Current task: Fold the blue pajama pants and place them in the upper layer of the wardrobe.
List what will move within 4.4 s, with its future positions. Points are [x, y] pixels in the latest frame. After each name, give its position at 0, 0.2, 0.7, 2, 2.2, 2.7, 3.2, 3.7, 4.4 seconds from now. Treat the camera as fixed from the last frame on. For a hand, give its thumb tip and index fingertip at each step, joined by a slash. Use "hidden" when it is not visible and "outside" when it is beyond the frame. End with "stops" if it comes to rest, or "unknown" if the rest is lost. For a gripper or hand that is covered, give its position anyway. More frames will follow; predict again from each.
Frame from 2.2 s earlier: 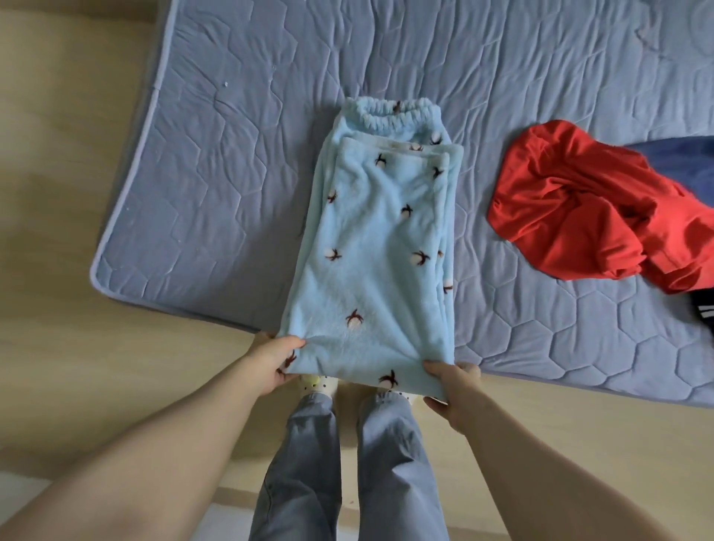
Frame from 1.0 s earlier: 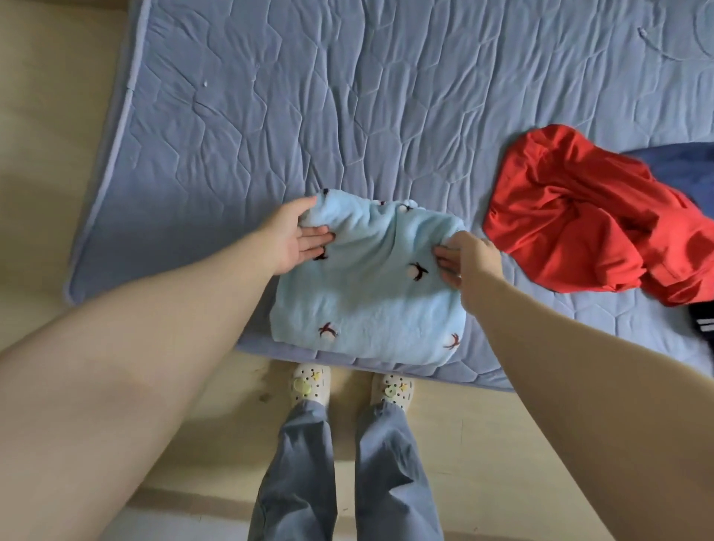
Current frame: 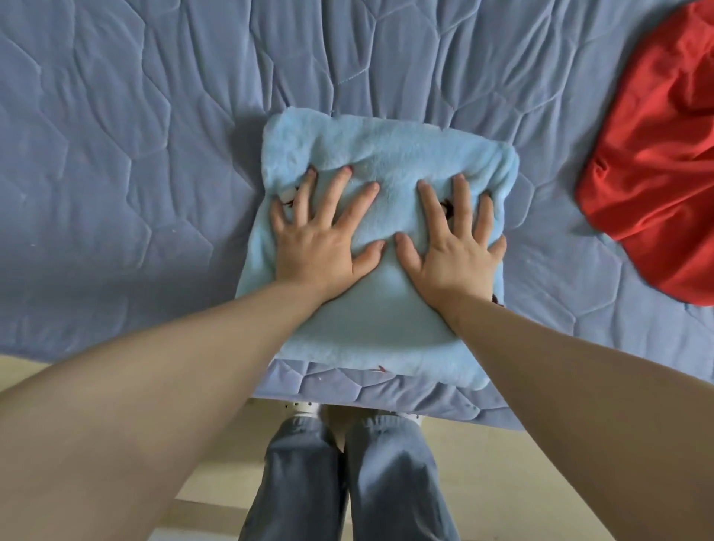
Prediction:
light blue fleece pajama pants: [379, 248] [379, 256] [364, 310] hidden hidden hidden hidden hidden hidden
left hand: [376, 238]/[364, 190] [359, 234]/[346, 184] [286, 243]/[295, 260] unknown
right hand: [397, 232]/[422, 179] [404, 241]/[449, 181] [457, 275]/[477, 280] unknown

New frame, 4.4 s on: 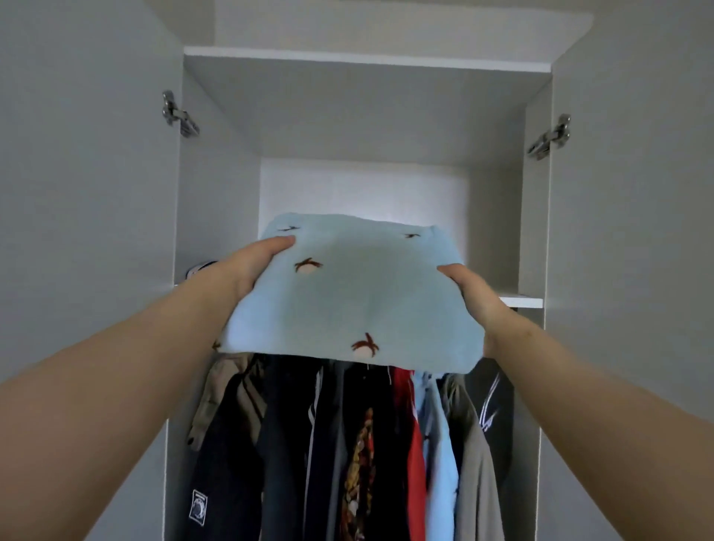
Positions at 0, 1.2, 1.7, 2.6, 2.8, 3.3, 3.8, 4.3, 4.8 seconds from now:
light blue fleece pajama pants: [357, 292] [354, 269] [345, 266] [348, 272] [345, 270] [339, 266] [309, 273] hidden hidden
left hand: [295, 241]/[308, 259] [325, 251]/[320, 251] [347, 239]/[347, 246] [339, 253]/[335, 257] [334, 251]/[332, 266] [332, 255]/[334, 252] [376, 364]/[378, 367] unknown
right hand: [435, 269]/[422, 285] [390, 254]/[386, 257] [386, 258]/[380, 261] [374, 255]/[371, 261] [375, 252]/[372, 258] [384, 259]/[383, 267] [418, 390]/[408, 392] unknown

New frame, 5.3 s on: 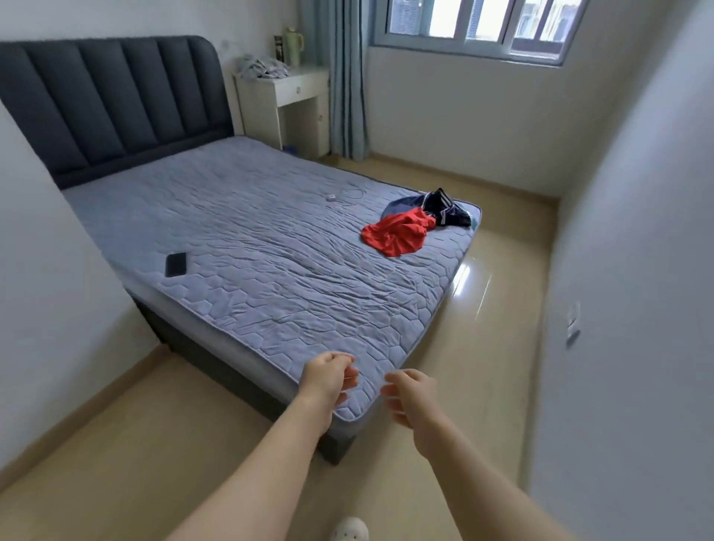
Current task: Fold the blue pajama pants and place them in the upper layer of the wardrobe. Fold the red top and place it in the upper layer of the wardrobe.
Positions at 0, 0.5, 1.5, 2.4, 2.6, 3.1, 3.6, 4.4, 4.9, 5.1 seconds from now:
red polo shirt: [398, 232] [398, 232] [398, 232] [398, 232] [401, 231] [417, 218] [431, 234] [411, 238] [409, 241] [412, 229]
left hand: [345, 356]/[356, 359] [439, 239]/[445, 239] [456, 174]/[460, 171] [413, 222]/[413, 236] [414, 229]/[415, 235] [431, 222]/[430, 218] [421, 236]/[419, 245] [416, 236]/[403, 241] [418, 234]/[412, 235] [431, 218]/[419, 220]
right hand: [386, 378]/[383, 382] [469, 257]/[467, 255] [483, 181]/[481, 180] [441, 218]/[441, 218] [439, 223]/[439, 223] [425, 223]/[424, 221] [442, 232]/[440, 227] [427, 228]/[425, 228] [431, 229]/[431, 225] [426, 216]/[423, 213]

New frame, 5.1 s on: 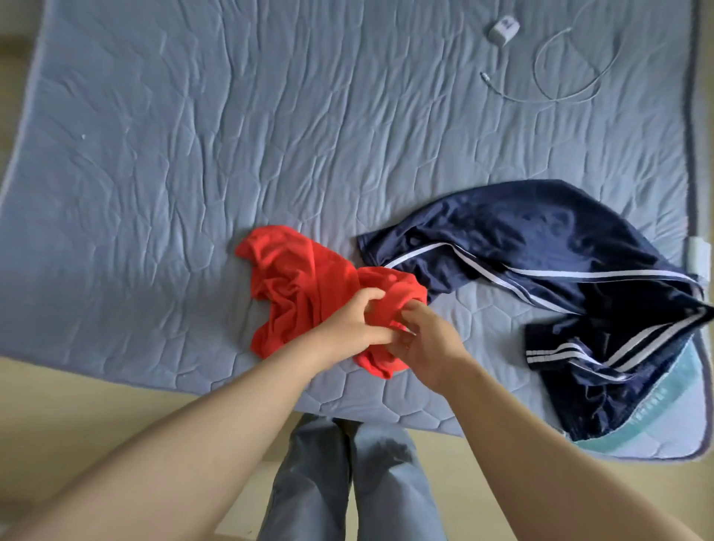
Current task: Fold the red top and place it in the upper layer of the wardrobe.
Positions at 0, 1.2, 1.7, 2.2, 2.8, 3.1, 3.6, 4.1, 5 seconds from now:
red polo shirt: [324, 292] [243, 223] hidden hidden outside outside outside outside [122, 203]

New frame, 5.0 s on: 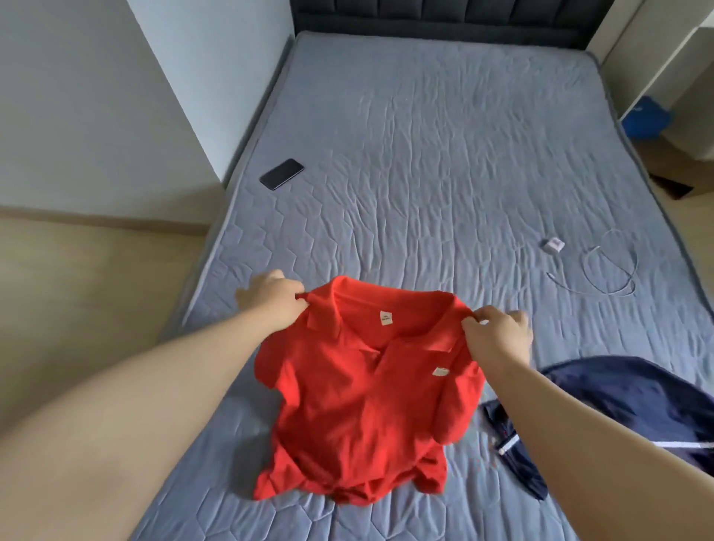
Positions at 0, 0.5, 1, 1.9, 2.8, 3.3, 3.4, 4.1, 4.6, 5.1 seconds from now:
red polo shirt: [366, 396] [375, 374] [371, 375] [377, 391] [378, 419] [377, 421] [376, 423] [374, 399] [367, 389] [370, 392]
left hand: [305, 293]/[298, 296] [350, 327]/[339, 298] [331, 447]/[318, 421] [304, 511]/[296, 505] outside [278, 523]/[272, 502] [289, 495]/[287, 483] [299, 347]/[311, 370] [280, 338]/[272, 336] [290, 315]/[293, 326]
right hand: [471, 319]/[465, 317] [424, 340]/[437, 320] [417, 458]/[430, 450] [447, 510]/[454, 515] outside [454, 537]/[465, 523] [446, 509]/[452, 494] [365, 402]/[367, 400] [362, 399]/[364, 397] [367, 406]/[365, 405]

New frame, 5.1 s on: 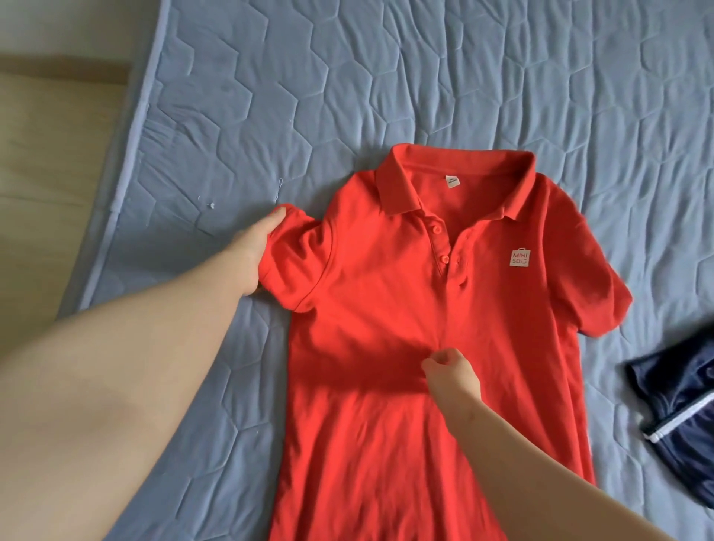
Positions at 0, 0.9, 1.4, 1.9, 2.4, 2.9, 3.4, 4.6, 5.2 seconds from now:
red polo shirt: [435, 346] [438, 341] [430, 354] [436, 342] [441, 342] [448, 345] [444, 344] [450, 348] [460, 349]
left hand: [290, 212]/[297, 231] [277, 250]/[256, 246] [312, 279]/[285, 233] [486, 340]/[472, 296] [473, 349]/[466, 300] [473, 348]/[467, 301] [476, 352]/[468, 300] [483, 349]/[464, 301] [486, 335]/[476, 291]
right hand: [426, 364]/[424, 360] [426, 358]/[425, 361] [481, 352]/[480, 348] [628, 313]/[610, 314] [567, 274]/[578, 251] [557, 275]/[555, 277] [568, 311]/[575, 319] outside/[708, 305] [682, 303]/[711, 302]

